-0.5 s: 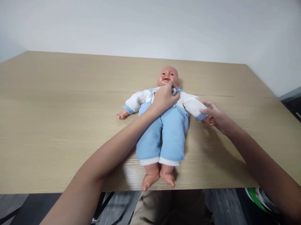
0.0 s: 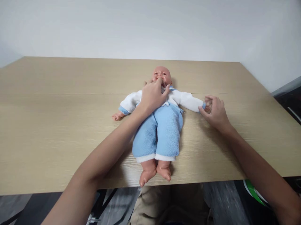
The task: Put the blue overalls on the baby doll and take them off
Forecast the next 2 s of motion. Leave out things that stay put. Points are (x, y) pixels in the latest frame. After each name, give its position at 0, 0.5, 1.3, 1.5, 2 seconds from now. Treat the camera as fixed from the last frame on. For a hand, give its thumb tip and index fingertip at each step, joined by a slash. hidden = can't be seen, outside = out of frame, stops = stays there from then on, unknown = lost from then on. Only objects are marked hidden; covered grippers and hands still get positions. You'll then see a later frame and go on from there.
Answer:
left hand: (168, 86)/(164, 87) (142, 103)/(139, 108) (138, 99)/(137, 102) (158, 97)/(156, 96) (183, 104)/(184, 94)
right hand: (200, 107)/(204, 98) (173, 106)/(177, 110) (188, 107)/(188, 100) (191, 109)/(192, 96) (189, 108)/(196, 92)

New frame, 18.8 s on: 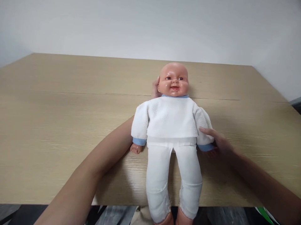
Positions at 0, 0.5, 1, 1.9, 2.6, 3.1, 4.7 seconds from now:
baby doll in white outfit: hidden (170, 122) (168, 117) (169, 114) stops

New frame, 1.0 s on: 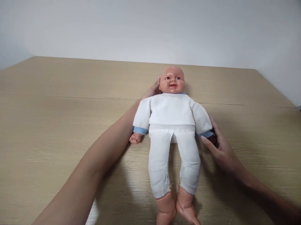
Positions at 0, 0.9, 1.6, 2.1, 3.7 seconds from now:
right hand: (201, 135)/(209, 116) (198, 140)/(205, 119) (202, 137)/(206, 118) (203, 132)/(211, 115) (194, 193)/(193, 182)

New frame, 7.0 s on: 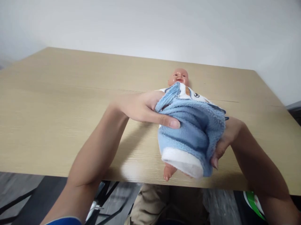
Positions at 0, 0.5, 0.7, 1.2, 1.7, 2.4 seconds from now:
baby doll in white outfit: (179, 91) (179, 91) (179, 91) (179, 91) (179, 91) (177, 113)
blue doll overalls: (192, 129) (187, 116) (188, 123) (182, 163) (176, 149) (176, 158)

